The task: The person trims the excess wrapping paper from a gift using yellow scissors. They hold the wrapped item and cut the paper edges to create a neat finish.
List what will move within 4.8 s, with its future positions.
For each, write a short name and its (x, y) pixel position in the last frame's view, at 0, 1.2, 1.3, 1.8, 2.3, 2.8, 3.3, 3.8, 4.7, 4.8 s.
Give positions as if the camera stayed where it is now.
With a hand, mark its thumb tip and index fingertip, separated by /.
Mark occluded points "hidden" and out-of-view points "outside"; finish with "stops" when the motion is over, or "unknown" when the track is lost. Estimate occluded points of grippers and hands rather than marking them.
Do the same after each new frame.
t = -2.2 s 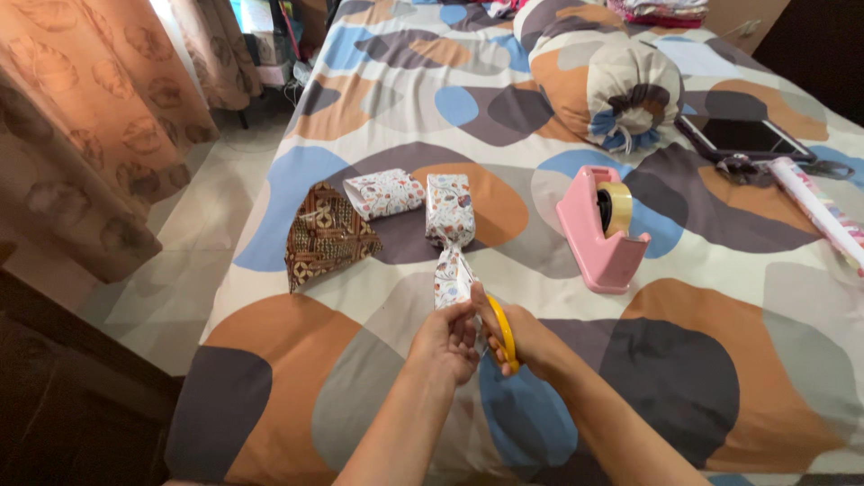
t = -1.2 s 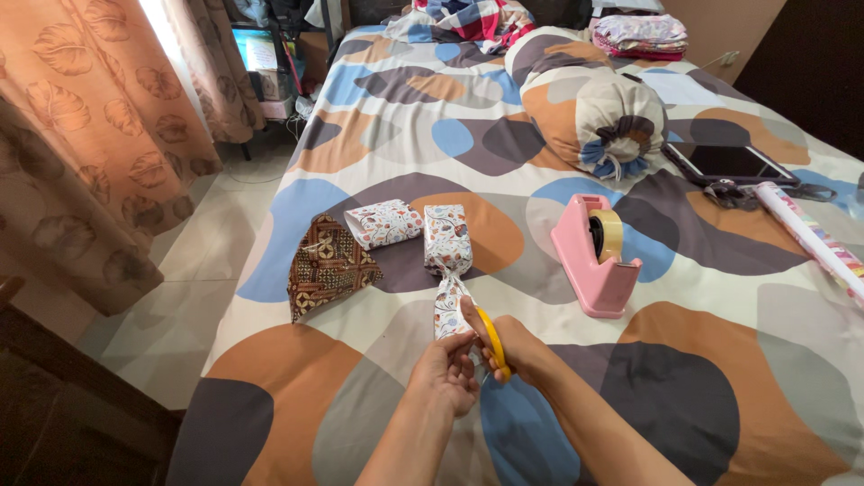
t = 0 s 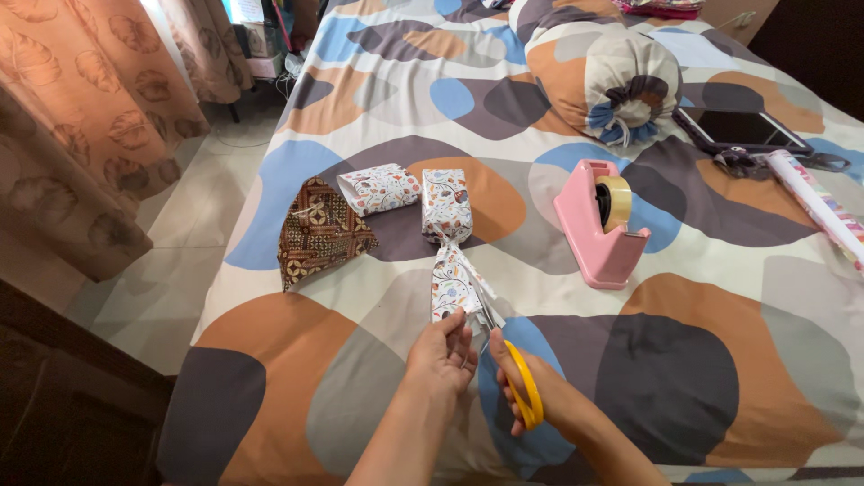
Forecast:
yellow-handled scissors: (510, 359) (500, 349) (499, 347) (499, 346) (500, 344) (498, 331) (491, 317) (489, 313) (485, 305) (483, 302)
right hand: (496, 333)/(505, 384) (486, 323)/(498, 376) (481, 322)/(497, 374) (482, 322)/(498, 375) (483, 324)/(502, 373) (478, 316)/(501, 356) (468, 295)/(496, 348) (465, 287)/(494, 342) (460, 279)/(491, 332) (457, 278)/(490, 329)

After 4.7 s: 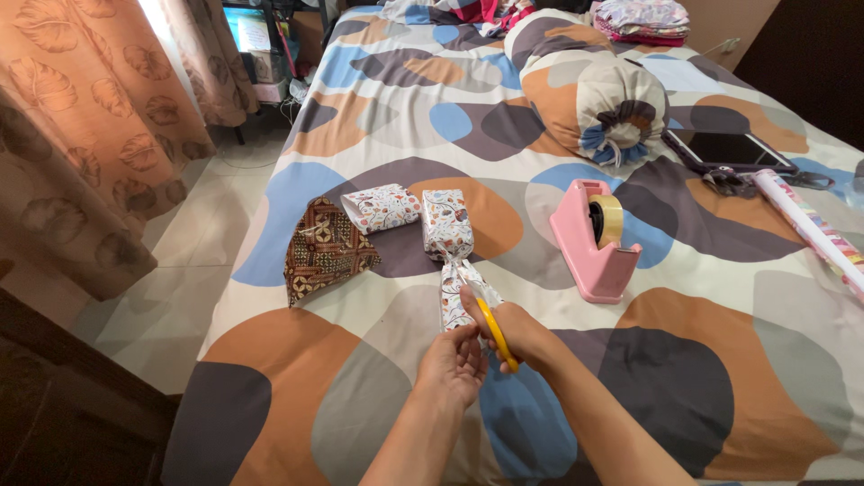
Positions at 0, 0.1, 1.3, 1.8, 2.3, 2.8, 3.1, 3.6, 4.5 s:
yellow-handled scissors: (486, 316) (484, 312) (480, 306) (508, 350) (510, 368) (505, 369) (503, 367) (503, 354) (489, 333)
right hand: (462, 291)/(492, 342) (459, 289)/(492, 340) (457, 288)/(487, 325) (494, 322)/(506, 376) (494, 342)/(507, 395) (488, 340)/(498, 391) (484, 337)/(497, 390) (482, 329)/(500, 384) (464, 305)/(493, 357)

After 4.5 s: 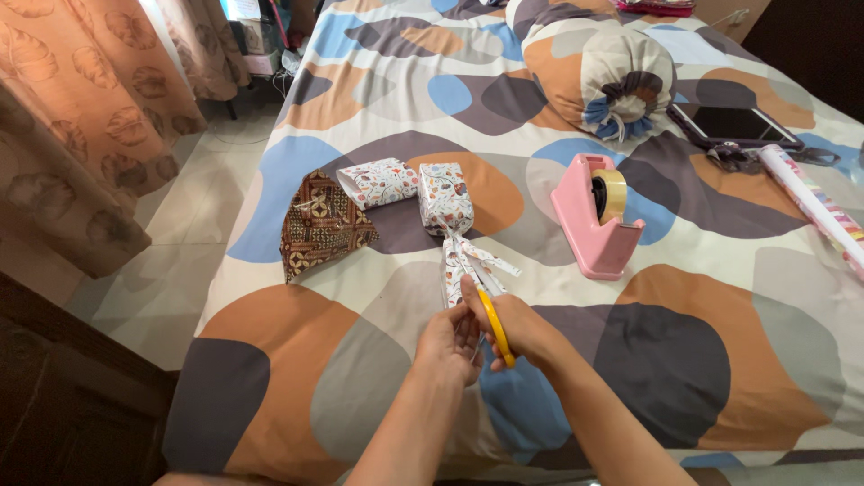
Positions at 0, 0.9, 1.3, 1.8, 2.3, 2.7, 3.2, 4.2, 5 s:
yellow-handled scissors: (487, 308) (481, 307) (478, 308) (473, 302) (474, 301) (467, 295) (464, 297) (463, 292) (464, 284)
left hand: (462, 302)/(468, 307) (449, 303)/(454, 317) (459, 310)/(454, 291) (451, 312)/(454, 301) (454, 307)/(454, 297) (458, 315)/(460, 305) (456, 321)/(459, 307) (459, 319)/(462, 308) (459, 312)/(460, 301)
right hand: (463, 280)/(491, 332) (462, 274)/(473, 324) (459, 277)/(474, 334) (461, 264)/(463, 320) (459, 265)/(468, 320) (449, 265)/(461, 310) (453, 263)/(457, 315) (447, 264)/(458, 314) (448, 251)/(458, 300)

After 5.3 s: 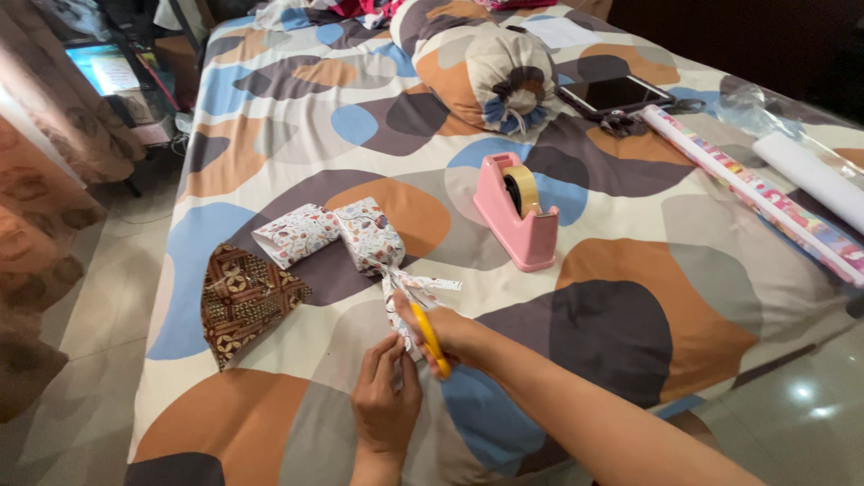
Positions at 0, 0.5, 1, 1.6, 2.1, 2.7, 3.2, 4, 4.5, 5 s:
yellow-handled scissors: (421, 321) (539, 346) (558, 334) (548, 345) (489, 355) (470, 416) (447, 409) (441, 414) (441, 413) (439, 406)
left hand: (404, 352)/(400, 342) (372, 328)/(362, 315) (388, 268)/(392, 271) (402, 284)/(357, 280) (378, 350)/(368, 334) (396, 348)/(404, 361) (406, 346)/(403, 357) (395, 356)/(394, 372) (397, 355)/(396, 369) (401, 357)/(403, 368)
right hand: (391, 295)/(420, 343) (516, 315)/(524, 356) (545, 326)/(560, 347) (531, 339)/(555, 352) (488, 322)/(470, 367) (464, 371)/(454, 443) (439, 357)/(429, 430) (429, 366)/(428, 434) (428, 367)/(427, 430) (431, 356)/(417, 425)

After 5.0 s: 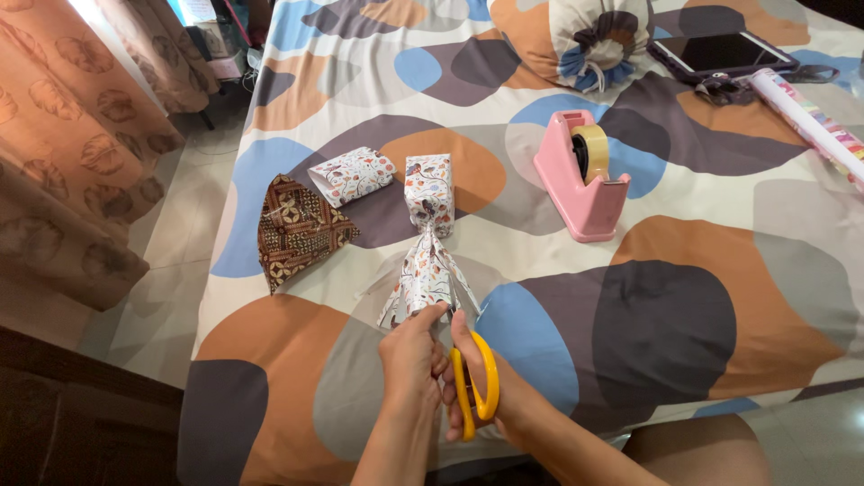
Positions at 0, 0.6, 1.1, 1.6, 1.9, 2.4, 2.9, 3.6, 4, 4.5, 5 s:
yellow-handled scissors: (467, 362) (467, 361) (464, 357) (456, 349) (454, 336) (454, 327) (450, 318) (445, 311) (443, 310) (448, 300) (451, 319)
left hand: (436, 308)/(437, 319) (436, 305)/(438, 318) (434, 310)/(432, 323) (433, 307)/(424, 322) (433, 310)/(431, 319) (431, 307)/(419, 326) (429, 306)/(423, 321) (425, 308)/(428, 319) (424, 307)/(423, 324) (423, 311)/(417, 324) (405, 300)/(416, 313)
right hand: (466, 311)/(444, 375) (463, 315)/(447, 378) (461, 306)/(451, 369) (454, 297)/(446, 362) (456, 283)/(444, 345) (456, 272)/(443, 335) (454, 265)/(437, 323) (451, 259)/(432, 314) (449, 261)/(430, 313) (452, 252)/(433, 303) (459, 270)/(437, 330)

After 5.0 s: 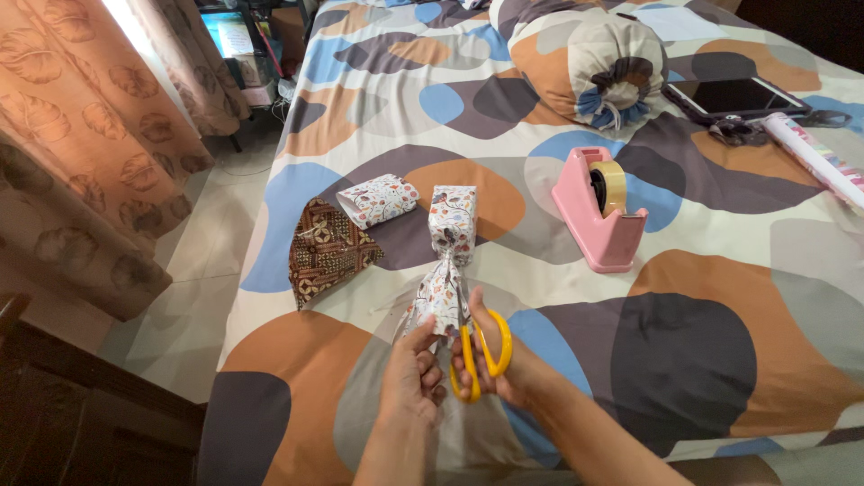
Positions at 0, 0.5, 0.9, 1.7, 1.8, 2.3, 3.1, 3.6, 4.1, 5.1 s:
yellow-handled scissors: (473, 339) (475, 402) (471, 392) (472, 379) (472, 378) (477, 361) (483, 343) (480, 336) (479, 325) (478, 320)
left hand: (428, 319)/(438, 331) (442, 325)/(435, 343) (442, 325)/(438, 340) (443, 330)/(434, 353) (443, 329)/(434, 349) (441, 333)/(434, 349) (448, 330)/(439, 344) (449, 334)/(436, 351) (453, 333)/(440, 346) (458, 330)/(453, 339)
right hand: (481, 291)/(458, 349) (479, 355)/(459, 416) (474, 346)/(457, 408) (472, 333)/(449, 397) (473, 335)/(452, 394) (470, 322)/(459, 387) (472, 302)/(468, 367) (467, 297)/(468, 360) (468, 286)/(469, 348) (463, 274)/(468, 318)

